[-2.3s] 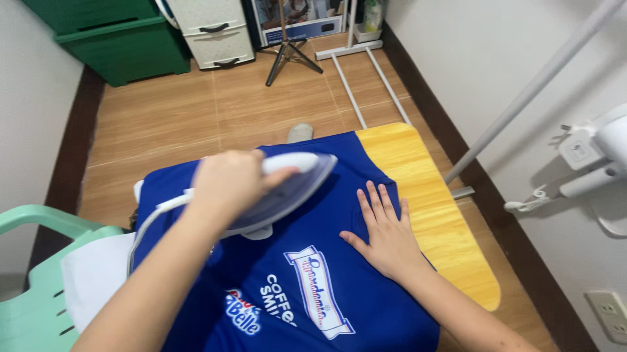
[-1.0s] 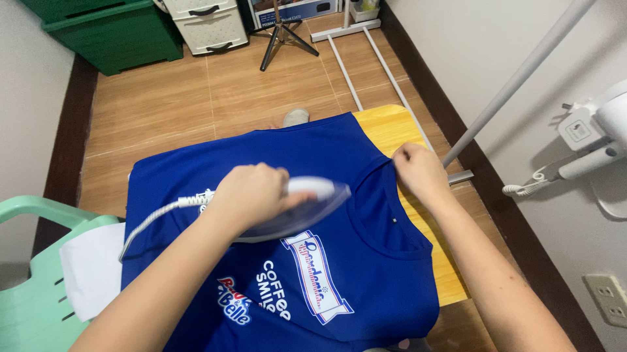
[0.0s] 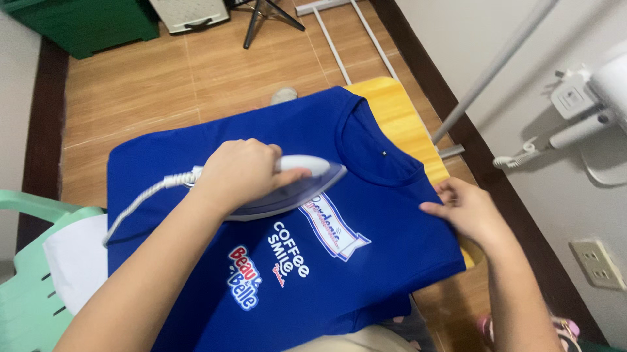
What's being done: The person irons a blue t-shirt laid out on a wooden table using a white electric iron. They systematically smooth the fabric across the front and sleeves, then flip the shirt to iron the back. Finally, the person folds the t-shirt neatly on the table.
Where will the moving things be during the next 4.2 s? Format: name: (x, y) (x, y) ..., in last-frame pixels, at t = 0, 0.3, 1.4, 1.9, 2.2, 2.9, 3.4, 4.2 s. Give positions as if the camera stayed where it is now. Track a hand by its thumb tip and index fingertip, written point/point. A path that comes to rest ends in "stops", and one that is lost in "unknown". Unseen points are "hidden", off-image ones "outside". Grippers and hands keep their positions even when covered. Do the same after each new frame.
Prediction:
white and purple electric iron: (274, 186) (311, 202) (326, 241) (236, 156) (220, 129) (269, 171) (301, 196) (377, 195)
blue printed t-shirt: (274, 225) (279, 233) (290, 190) (285, 211) (276, 195) (287, 205) (293, 231) (292, 206)
left hand: (308, 182)/(270, 173) (345, 204)/(303, 190) (351, 271)/(320, 239) (262, 134)/(218, 142) (246, 104)/(205, 115) (299, 151)/(253, 154) (330, 188)/(283, 182) (415, 189)/(372, 184)
right hand: (419, 209)/(434, 193) (439, 223)/(449, 216) (451, 224)/(456, 209) (320, 202)/(307, 170) (313, 164)/(298, 143) (436, 148)/(438, 163) (462, 205)/(477, 211) (439, 248)/(467, 220)

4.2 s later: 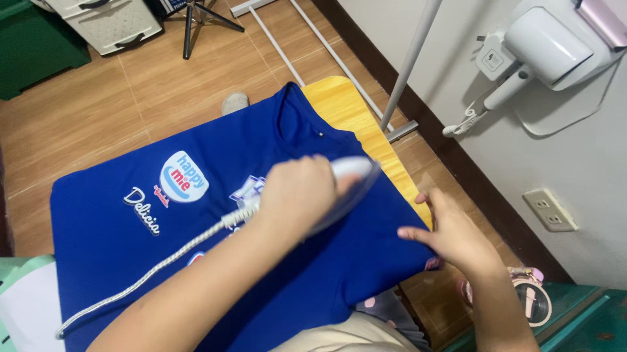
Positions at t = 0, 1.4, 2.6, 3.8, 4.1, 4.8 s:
white and purple electric iron: (323, 194) (57, 226) (15, 255) (158, 244) (161, 254) (237, 258)
blue printed t-shirt: (240, 220) (240, 224) (273, 210) (255, 211) stops
left hand: (358, 181)/(319, 183) (38, 211)/(0, 233) outside (184, 240)/(148, 233) (191, 236)/(148, 242) (263, 267)/(231, 243)
right hand: (398, 233)/(421, 201) (231, 124)/(254, 90) (165, 286)/(135, 263) (336, 189)/(325, 157) (344, 187)/(333, 158) (350, 184)/(341, 156)

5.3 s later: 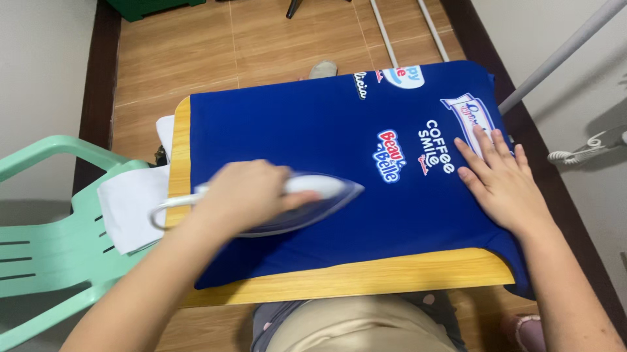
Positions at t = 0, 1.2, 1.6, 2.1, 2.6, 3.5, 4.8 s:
white and purple electric iron: (286, 202) (238, 201) (238, 236) (239, 227) (227, 252) (198, 301) (218, 187)
blue printed t-shirt: (353, 171) (345, 170) (338, 173) (341, 176) (344, 175) (352, 193) (355, 199)
left hand: (320, 201)/(280, 194) (263, 192)/(221, 192) (260, 234)/(217, 226) (256, 228)/(213, 219) (241, 276)/(210, 249) (204, 310)/(173, 293) (233, 161)/(198, 177)
right hand: (460, 173)/(458, 141) (206, 316)/(200, 304) (225, 349)/(204, 333) (214, 322)/(201, 296) (346, 230)/(337, 204) (392, 265)/(412, 217) (378, 282)/(404, 236)

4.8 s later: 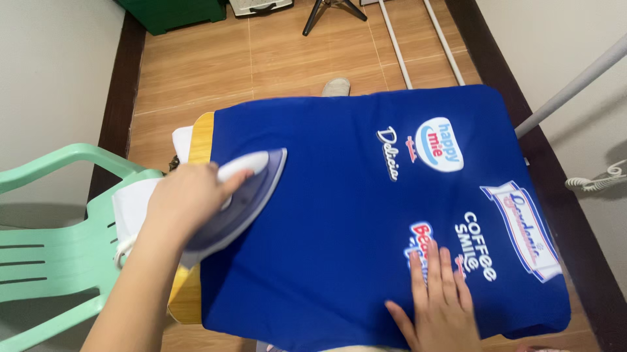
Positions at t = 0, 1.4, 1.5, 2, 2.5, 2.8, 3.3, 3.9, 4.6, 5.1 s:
white and purple electric iron: (230, 200) (245, 157) (242, 157) (398, 134) (372, 128) (412, 114) (254, 137) (218, 156) (261, 163) (385, 154)
blue printed t-shirt: (367, 215) (378, 219) (378, 219) (378, 219) (378, 219) (378, 219) (378, 219) (386, 213) (367, 227) (375, 232)
left hand: (246, 175)/(210, 190) (254, 118)/(220, 136) (258, 116)/(223, 137) (444, 108)/(404, 114) (411, 111)/(369, 104) (464, 96)/(421, 91) (280, 112)/(239, 123) (219, 125)/(185, 141) (259, 148)/(215, 146) (417, 137)/(373, 137)
right hand: (390, 302)/(418, 255) (413, 141)/(414, 117) (425, 129)/(429, 104) (462, 123)/(468, 104) (461, 121)/(484, 103) (466, 119)/(491, 100) (464, 120)/(492, 103) (308, 230)/(296, 190) (223, 330)/(191, 311) (275, 325)/(248, 310)

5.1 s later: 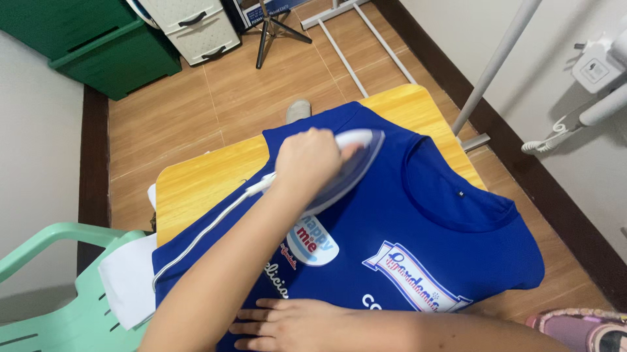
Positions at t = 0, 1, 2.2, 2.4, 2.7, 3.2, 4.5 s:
white and purple electric iron: (333, 168) (165, 173) (95, 305) (109, 298) stops
blue printed t-shirt: (353, 240) (342, 234) (342, 234) (342, 234) (342, 234) (309, 230) (322, 203)
left hand: (361, 145)/(325, 154) (79, 188)/(101, 187) (69, 343)/(74, 318) (49, 343)/(52, 336) (148, 308)/(146, 289) (197, 248)/(186, 241) (177, 192)/(192, 201)
right hand: outside/(243, 343) (280, 348)/(253, 330) (279, 312)/(260, 293) (333, 247)/(320, 225) (442, 196)/(455, 161) (432, 204)/(436, 179) (440, 71)/(441, 66)

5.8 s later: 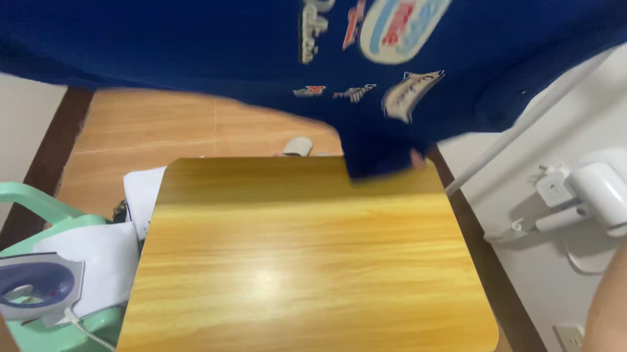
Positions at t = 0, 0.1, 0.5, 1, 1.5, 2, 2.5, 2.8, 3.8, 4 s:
blue printed t-shirt: (323, 54) (320, 65) (313, 227) (327, 223) (326, 215) (314, 203) (308, 231) (315, 231) (308, 234) (305, 246)
right hand: (605, 45)/(604, 28) (594, 86)/(592, 71) (496, 255)/(490, 238) (505, 240)/(509, 218) (504, 215)/(497, 195) (534, 202)/(520, 179) (493, 253)/(483, 224) (476, 231)/(479, 216) (480, 246)/(478, 250) (480, 277)/(485, 278)

